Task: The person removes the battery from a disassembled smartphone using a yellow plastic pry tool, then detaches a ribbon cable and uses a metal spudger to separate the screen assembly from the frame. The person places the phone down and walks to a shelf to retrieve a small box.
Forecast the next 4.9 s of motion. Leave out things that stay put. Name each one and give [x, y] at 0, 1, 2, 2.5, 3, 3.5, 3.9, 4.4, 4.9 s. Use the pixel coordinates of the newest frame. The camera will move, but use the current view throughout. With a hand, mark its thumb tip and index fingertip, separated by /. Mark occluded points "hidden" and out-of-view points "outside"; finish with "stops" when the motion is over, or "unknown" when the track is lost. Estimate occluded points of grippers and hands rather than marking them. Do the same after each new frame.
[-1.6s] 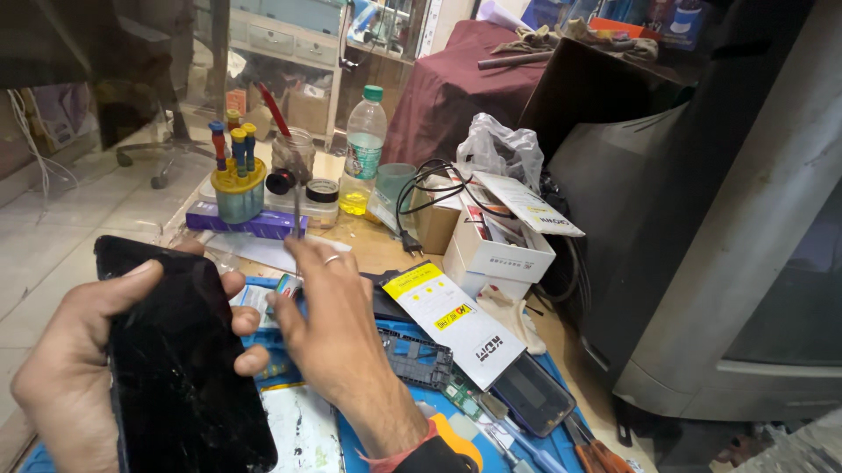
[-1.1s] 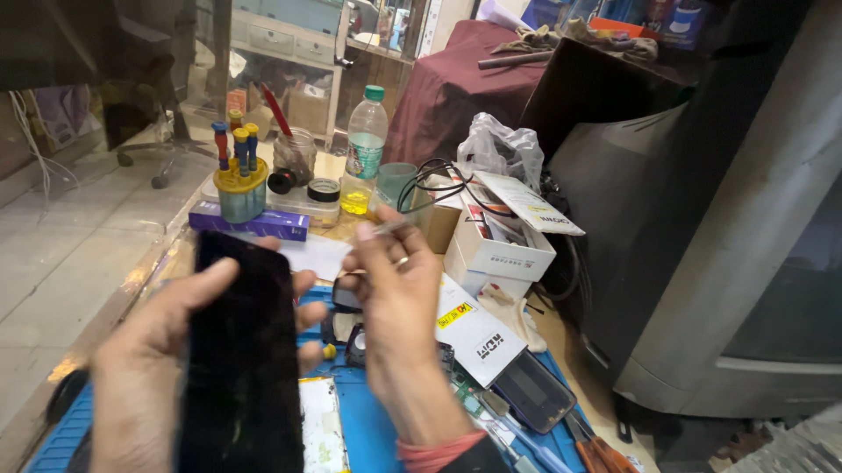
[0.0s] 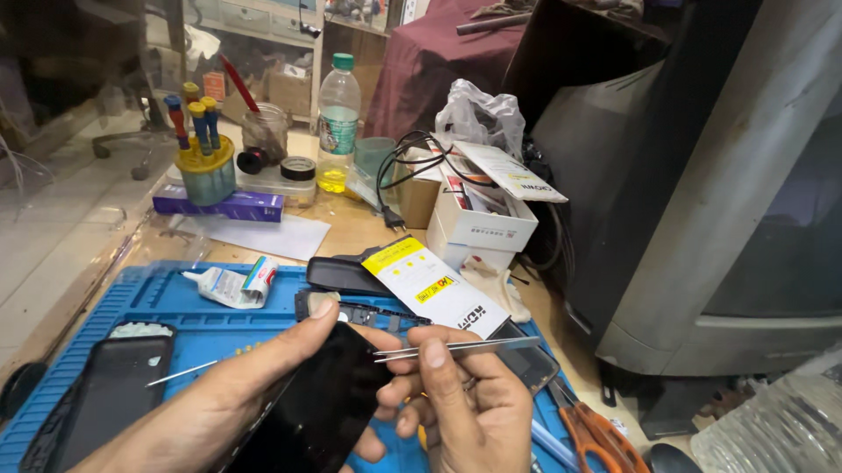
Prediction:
black phone screen assembly: [313, 410] [331, 414] [336, 422] [328, 409] [332, 406] [325, 402] [326, 399] [326, 405] [330, 411]
metal tweezers: [457, 348] [454, 349] [441, 351] [463, 348] [473, 354] [464, 357] [463, 359] [456, 351] [452, 351]
left hand: [331, 307]/[397, 363] [352, 342]/[382, 380] [357, 352]/[384, 391] [346, 316]/[385, 363] [341, 314]/[379, 351] [336, 309]/[382, 346] [331, 306]/[379, 344] [338, 312]/[379, 351] [339, 321]/[375, 362]
right hand: [434, 348]/[417, 333] [428, 349]/[409, 357] [433, 352]/[406, 375] [439, 349]/[420, 347] [440, 355]/[424, 340] [431, 354]/[414, 341] [430, 354]/[412, 338] [432, 353]/[410, 342] [433, 352]/[408, 353]

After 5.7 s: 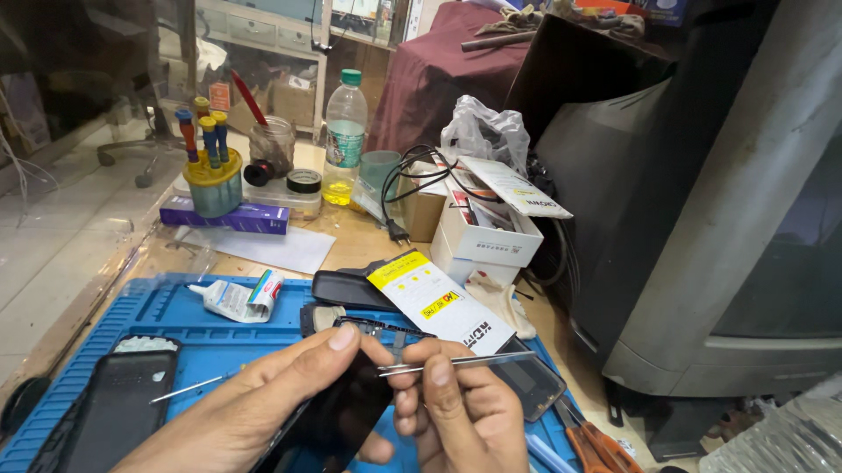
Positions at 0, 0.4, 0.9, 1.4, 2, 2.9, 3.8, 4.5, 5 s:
metal tweezers: [457, 363] [464, 367] [457, 366] [454, 365] [455, 360] [459, 363] [467, 370] stops
left hand: [348, 332]/[394, 369] [344, 327]/[383, 369] [350, 337]/[383, 377] [351, 347]/[385, 385] [344, 335]/[382, 369] [348, 336]/[377, 374] [330, 324]/[379, 366] [312, 345]/[337, 341] [318, 342]/[354, 349]
right hand: [436, 366]/[411, 357] [433, 370]/[415, 354] [434, 368]/[410, 366] [436, 367]/[411, 369] [438, 360]/[411, 354] [436, 364]/[412, 367] [428, 362]/[415, 355] [435, 360]/[421, 373] [434, 357]/[421, 363]

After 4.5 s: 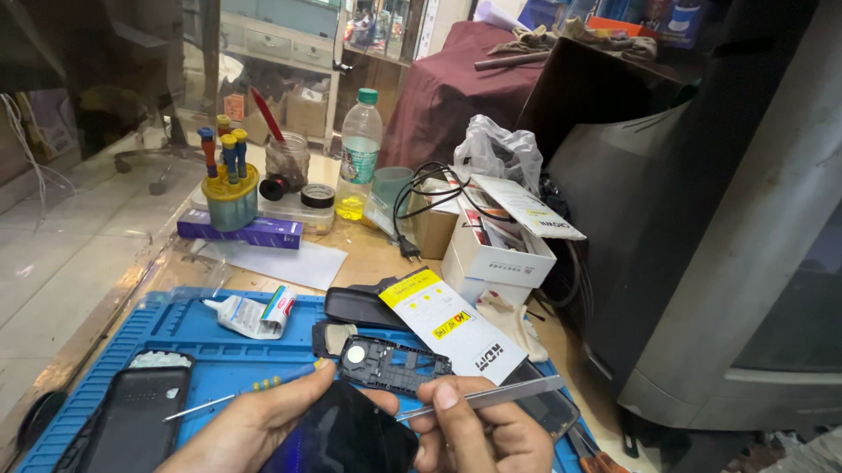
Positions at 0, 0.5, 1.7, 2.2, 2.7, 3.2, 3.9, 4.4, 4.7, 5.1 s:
black phone screen assembly: [342, 434] [343, 433] [305, 446] [317, 451] [317, 454] [343, 450] [341, 447] [347, 444] [349, 448] [357, 458]
metal tweezers: [479, 399] [479, 395] [484, 384] [492, 386] [497, 386] [498, 391] [493, 392] stops
left hand: [321, 360]/[345, 356] [327, 357]/[362, 365] [371, 331]/[418, 392] [371, 333]/[420, 397] [372, 341]/[415, 395] [380, 363]/[417, 417] [381, 359]/[414, 407] [377, 352]/[409, 397] [382, 359]/[418, 404] [390, 378]/[406, 441]
right hand: [445, 380]/[430, 392] [444, 377]/[430, 382] [455, 373]/[431, 374] [466, 374]/[442, 375] [474, 374]/[450, 380] [477, 376]/[454, 389] [455, 375]/[445, 379] [444, 381]/[436, 380] [454, 383]/[433, 395] [468, 379]/[442, 410]

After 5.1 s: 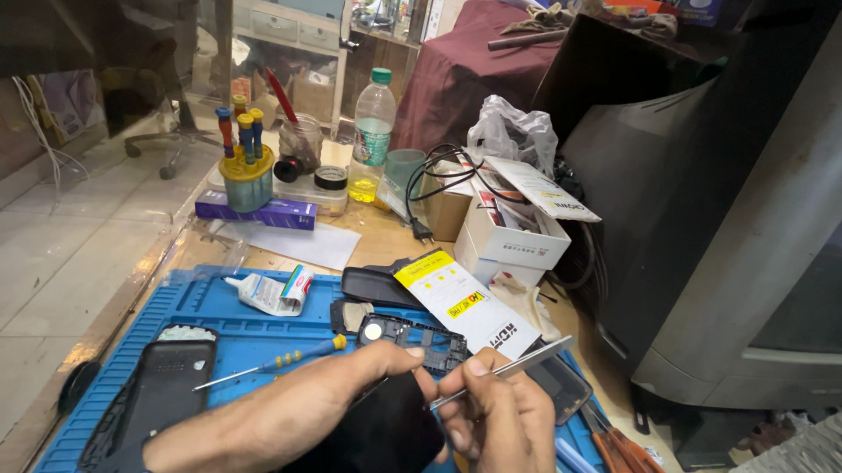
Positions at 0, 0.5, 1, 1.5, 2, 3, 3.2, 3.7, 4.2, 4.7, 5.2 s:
black phone screen assembly: [375, 431] [377, 422] [370, 413] [371, 414] [354, 421] [353, 437] [350, 434] [329, 442] [329, 443] [319, 399] [314, 381]
metal tweezers: [501, 372] [522, 375] [506, 381] [507, 377] [499, 366] [518, 364] [513, 361] [502, 359] [500, 361] [507, 360] [476, 336]
left hand: [407, 355]/[422, 416] [405, 344]/[423, 409] [391, 334]/[416, 385] [392, 322]/[418, 375] [397, 306]/[426, 376] [409, 301]/[437, 364] [404, 302]/[434, 367] [408, 309]/[439, 378] [408, 313]/[439, 387] [351, 256]/[404, 323] [291, 239]/[372, 286]
right hand: [481, 359]/[455, 388] [504, 354]/[477, 368] [466, 362]/[460, 369] [462, 367]/[457, 361] [456, 358]/[444, 361] [462, 350]/[458, 351] [455, 349]/[452, 350] [467, 351]/[457, 360] [465, 355]/[458, 366] [484, 346]/[453, 374] [430, 357]/[452, 311]

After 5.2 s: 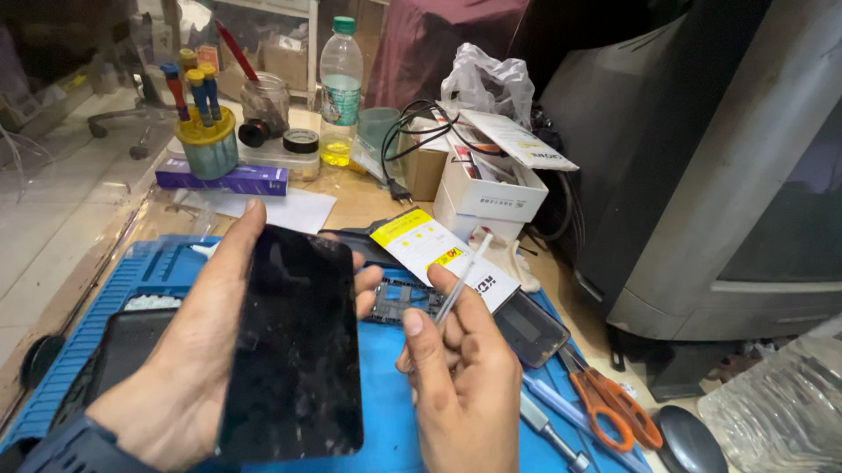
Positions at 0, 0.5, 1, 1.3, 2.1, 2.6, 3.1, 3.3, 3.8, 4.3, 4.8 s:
black phone screen assembly: [295, 344] [300, 340] [302, 338] [303, 332] [302, 335] [300, 338] [337, 355] [332, 348] [343, 347] [368, 345] [366, 332]
metal tweezers: [455, 292] [423, 340] [432, 315] [420, 362] [402, 377] [392, 373] [399, 390] hidden hidden hidden [423, 418]
left hand: [259, 204]/[349, 248] [244, 200]/[349, 240] [254, 198]/[357, 241] [255, 203]/[349, 235] [260, 202]/[356, 239] [257, 200]/[352, 239] [315, 233]/[386, 273] [295, 223]/[380, 255] [299, 231]/[392, 266] [293, 218]/[397, 271] [292, 201]/[398, 254]
right hand: [410, 314]/[431, 270] [408, 378]/[427, 333] [424, 349]/[437, 317] [412, 366]/[428, 351] [379, 388]/[436, 395] [405, 373]/[435, 385] [405, 373]/[416, 366] [390, 391]/[403, 387] [386, 395]/[406, 402] [421, 355]/[421, 373] [417, 340]/[414, 363]

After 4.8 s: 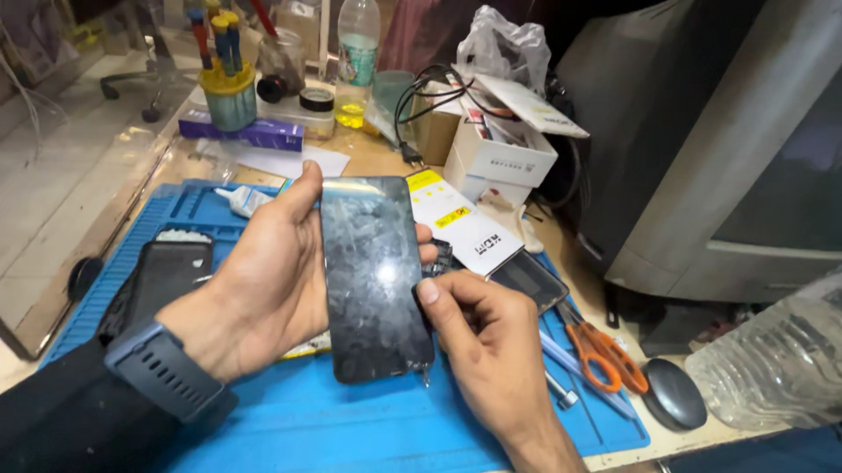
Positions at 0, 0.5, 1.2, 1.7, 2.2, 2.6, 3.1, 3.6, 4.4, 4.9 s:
black phone screen assembly: [376, 279] [376, 280] [380, 280] [379, 277] [382, 296] [359, 335] [411, 308] [315, 293] hidden hidden
metal tweezers: [426, 361] [426, 373] [427, 373] [424, 373] [411, 332] [402, 304] [434, 278] hidden hidden hidden
left hand: [311, 151]/[409, 208] [315, 151]/[411, 209] [318, 154]/[414, 209] [333, 155]/[406, 196] [284, 183]/[331, 218] [179, 323]/[217, 300] outside outside outside outside
right hand: [424, 291]/[420, 313] [419, 292]/[416, 309] [421, 293]/[418, 307] [423, 294]/[425, 317] [428, 293]/[429, 322] [406, 313]/[419, 335] [449, 302]/[469, 296] [205, 339]/[229, 348] outside outside

